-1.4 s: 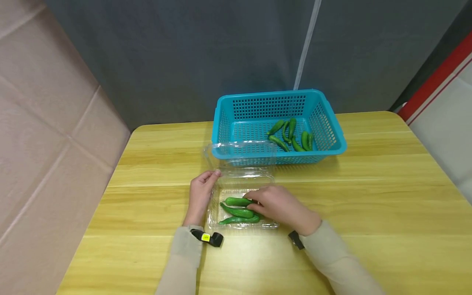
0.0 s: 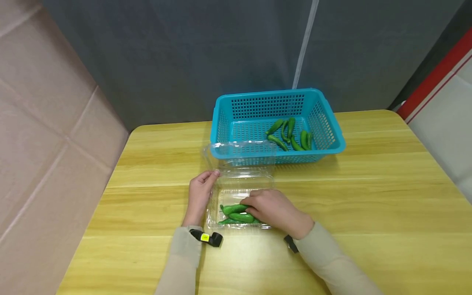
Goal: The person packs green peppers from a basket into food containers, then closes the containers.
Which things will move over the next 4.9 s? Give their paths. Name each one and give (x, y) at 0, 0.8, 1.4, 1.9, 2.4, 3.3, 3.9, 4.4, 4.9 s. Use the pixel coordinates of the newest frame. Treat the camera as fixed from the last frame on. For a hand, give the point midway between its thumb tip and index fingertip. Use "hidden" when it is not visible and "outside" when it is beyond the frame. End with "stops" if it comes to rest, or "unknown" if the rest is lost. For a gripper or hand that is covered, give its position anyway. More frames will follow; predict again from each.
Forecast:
right hand: (244, 211) (243, 209) (241, 207) (238, 207) (237, 207) (242, 197) (266, 179) (279, 172) (288, 160)

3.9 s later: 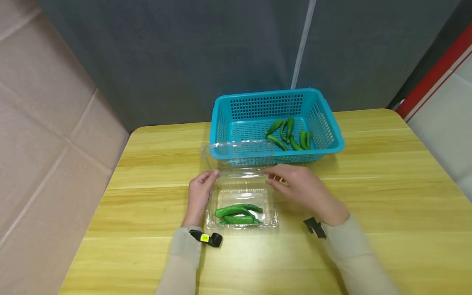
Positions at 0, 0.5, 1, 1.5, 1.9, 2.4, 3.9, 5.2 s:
right hand: (265, 179) (277, 172) (287, 160) (289, 157) (287, 154) (285, 147) (280, 150) (288, 150)

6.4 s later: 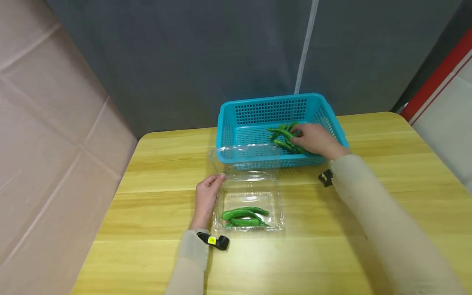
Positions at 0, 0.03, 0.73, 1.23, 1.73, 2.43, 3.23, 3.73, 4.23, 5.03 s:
curved green pepper with long stem: (283, 132) (283, 132) (278, 124) (280, 129) (286, 135) (281, 146) (264, 169) (250, 181) (242, 190) (241, 195)
right hand: (291, 136) (291, 136) (284, 132) (285, 139) (289, 143) (284, 153) (270, 175) (256, 188) (249, 196) (247, 199)

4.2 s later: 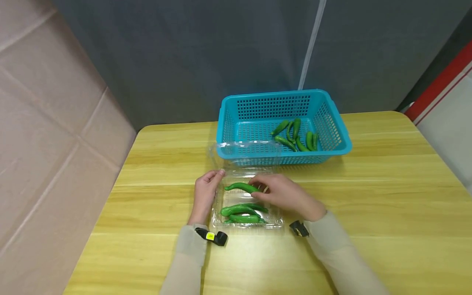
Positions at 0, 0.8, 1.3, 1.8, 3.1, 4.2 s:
curved green pepper with long stem: (243, 187) (241, 192) (241, 195) (240, 198) (241, 200) (243, 200)
right hand: (250, 193) (247, 196) (247, 199) (248, 198) (247, 200) (252, 183)

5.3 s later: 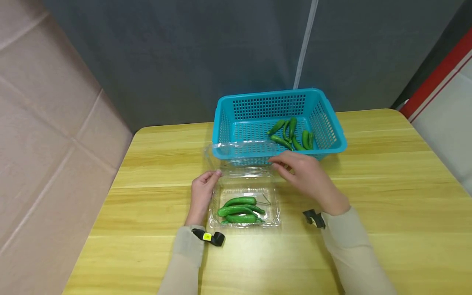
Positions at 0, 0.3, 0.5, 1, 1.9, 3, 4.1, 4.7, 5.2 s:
right hand: (272, 165) (279, 160) (284, 157) (294, 152) (287, 145) (284, 142) (288, 149) (287, 150) (288, 145)

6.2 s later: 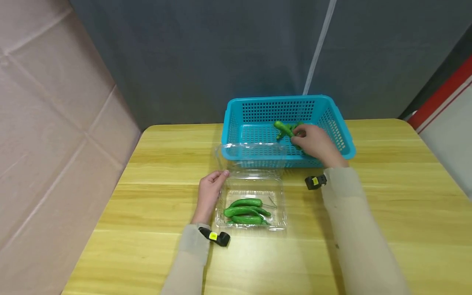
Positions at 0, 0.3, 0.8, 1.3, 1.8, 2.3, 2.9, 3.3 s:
short green pepper: (285, 129) (288, 127) (292, 130) (294, 130) (293, 130) (286, 135) (263, 163) (250, 180)
right hand: (293, 136) (296, 137) (299, 139) (302, 139) (301, 141) (294, 145) (273, 169) (260, 187)

